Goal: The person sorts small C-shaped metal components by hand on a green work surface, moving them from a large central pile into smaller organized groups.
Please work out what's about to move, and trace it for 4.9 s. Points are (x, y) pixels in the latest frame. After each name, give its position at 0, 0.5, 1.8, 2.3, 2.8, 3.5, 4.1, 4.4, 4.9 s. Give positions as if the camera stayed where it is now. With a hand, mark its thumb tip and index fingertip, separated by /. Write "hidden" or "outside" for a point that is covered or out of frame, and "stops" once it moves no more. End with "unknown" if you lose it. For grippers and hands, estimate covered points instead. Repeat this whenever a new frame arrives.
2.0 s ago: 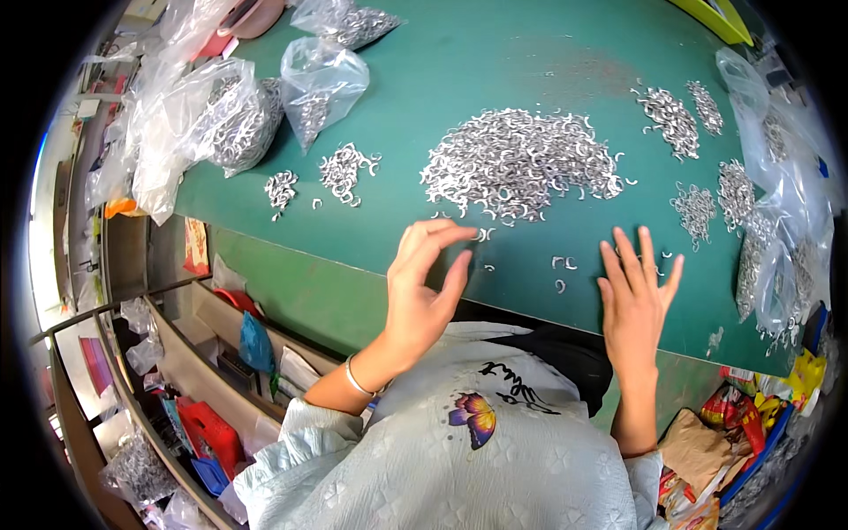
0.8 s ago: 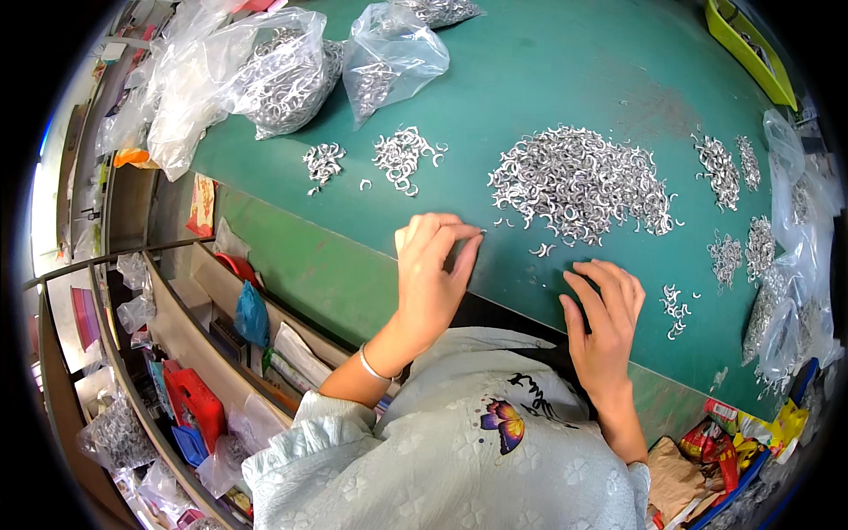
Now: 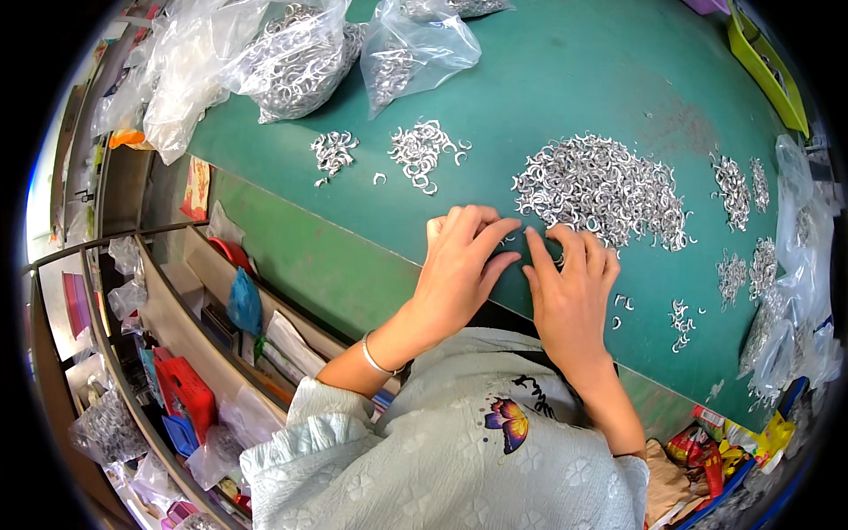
small silver C-shaped metal piece: hidden hidden hidden hidden hidden (595, 294) (764, 283) hidden hidden
left hand: (508, 260)/(516, 223) (499, 259)/(506, 248) (551, 290)/(570, 266) (558, 294)/(577, 259) (555, 300)/(579, 276) (537, 309)/(552, 279) (535, 304)/(544, 286) (532, 306)/(536, 292) (535, 306)/(546, 295)
right hand: (531, 271)/(534, 233) (550, 270)/(554, 217) (623, 295)/(632, 265) (575, 308)/(591, 255) (594, 317)/(602, 286) (596, 300)/(606, 295) (764, 287)/(767, 284) (749, 289)/(754, 282) (625, 332)/(638, 317)

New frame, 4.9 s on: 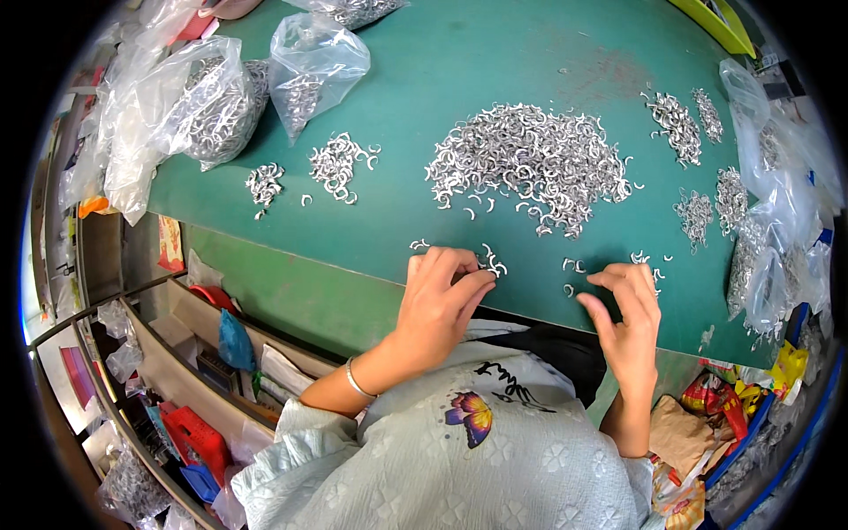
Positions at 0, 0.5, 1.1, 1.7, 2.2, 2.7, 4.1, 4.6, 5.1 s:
small silver C-shaped metal piece: hidden hidden hidden hidden hidden hidden (583, 259) (600, 254) (601, 256)
left hand: (485, 289)/(490, 276) (488, 251)/(497, 242) (486, 278)/(497, 227) (469, 267)/(479, 235) (540, 242)/(572, 203) (523, 275)/(544, 250) (525, 268)/(540, 251) (531, 281)/(539, 267) (535, 297)/(548, 273)
right hand: (586, 298)/(595, 279) (585, 237)/(598, 236) (531, 279)/(532, 253) (550, 334)/(589, 265) (552, 285)/(587, 213) (544, 331)/(557, 269) (569, 298)/(566, 271) (579, 297)/(579, 277) (574, 300)/(575, 282)

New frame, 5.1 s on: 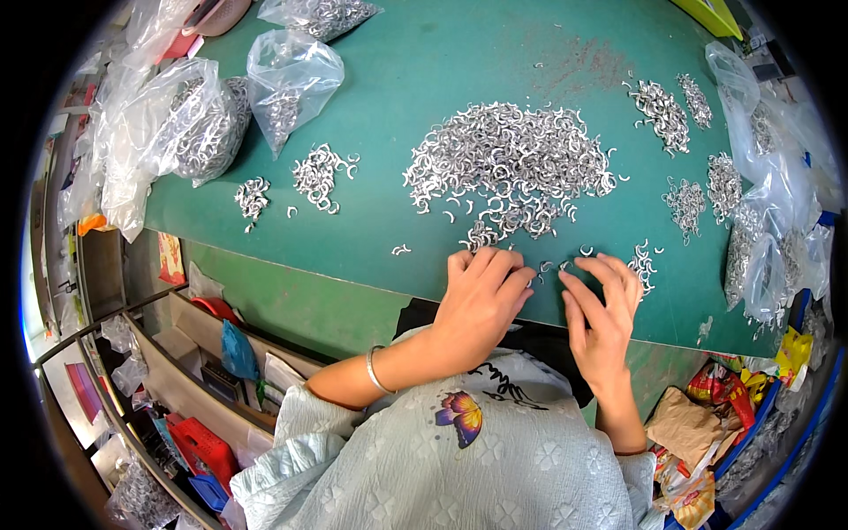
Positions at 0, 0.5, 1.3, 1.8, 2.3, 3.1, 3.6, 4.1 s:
small silver C-shaped metal piece: (533, 280) (530, 283) (439, 269) (419, 267) (409, 272) hidden hidden hidden
left hand: (523, 296)/(533, 272) (526, 299)/(532, 276) (435, 280)/(437, 259) (414, 280)/(409, 261) (411, 281)/(401, 265) (486, 291)/(492, 272) (481, 279)/(486, 253) (503, 291)/(509, 273)
right hand: (563, 298)/(562, 279) (550, 302)/(548, 281) (554, 302)/(558, 292) (492, 299)/(485, 280) (456, 266)/(459, 250) (531, 294)/(530, 266) (543, 283)/(537, 257) (529, 316)/(532, 279)

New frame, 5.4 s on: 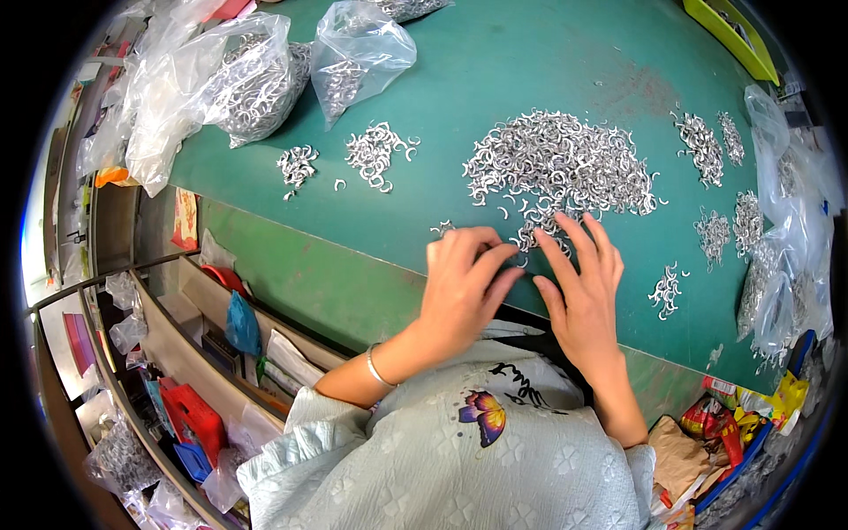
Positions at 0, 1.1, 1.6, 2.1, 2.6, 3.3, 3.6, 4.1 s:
left hand: (508, 272)/(513, 252) (535, 282)/(537, 273) (533, 272)/(535, 265) (533, 267)/(534, 261) (534, 287)/(538, 279) (535, 288)/(542, 273) (525, 279)/(542, 253) (539, 294)/(545, 272)
right hand: (542, 277)/(541, 239) (581, 265)/(585, 245) (566, 291)/(566, 252) (586, 275)/(591, 235) (590, 287)/(590, 261) (568, 300)/(568, 267) (560, 305)/(562, 267) (561, 309)/(562, 266)

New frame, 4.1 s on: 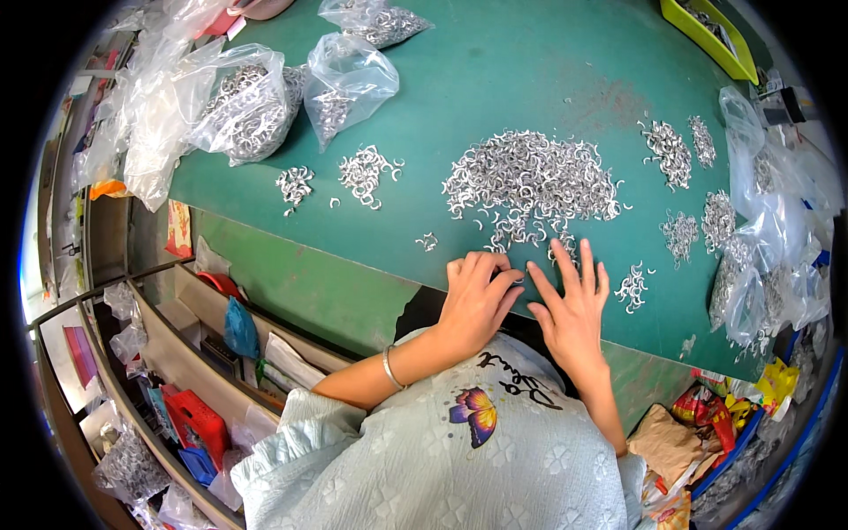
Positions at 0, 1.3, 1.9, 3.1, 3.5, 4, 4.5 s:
small silver C-shaped metal piece: hidden hidden hidden (534, 274) (546, 269) (516, 277) (539, 269)
left hand: (515, 293)/(519, 274) (457, 317)/(482, 317) (455, 249)/(464, 233) (510, 294)/(516, 276) (514, 297)/(520, 273) (511, 294)/(510, 272) (518, 292)/(516, 266)
right hand: (536, 306)/(535, 268) (525, 327)/(524, 319) (508, 285)/(502, 244) (536, 283)/(541, 270) (544, 280)/(544, 266) (525, 289)/(522, 274) (537, 279)/(541, 270)

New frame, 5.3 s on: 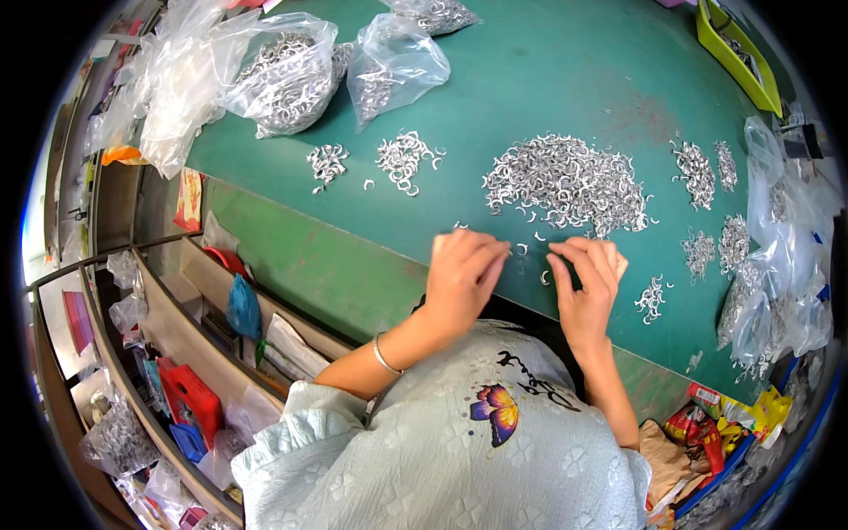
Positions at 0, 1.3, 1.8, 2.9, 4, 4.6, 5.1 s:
small silver C-shaped metal piece: (550, 249) (555, 285) (634, 303) hidden hidden hidden hidden
left hand: (502, 258)/(509, 246) (472, 239)/(480, 221) (516, 266)/(533, 254) (526, 249)/(546, 228) (559, 276)/(567, 269) (549, 285)/(556, 278) (553, 285)/(560, 279)
right hand: (548, 260)/(554, 249) (557, 300)/(558, 282) (631, 315)/(636, 306) (555, 321)/(564, 279) (610, 253)/(616, 241) (593, 273)/(603, 266) (591, 276)/(599, 269)

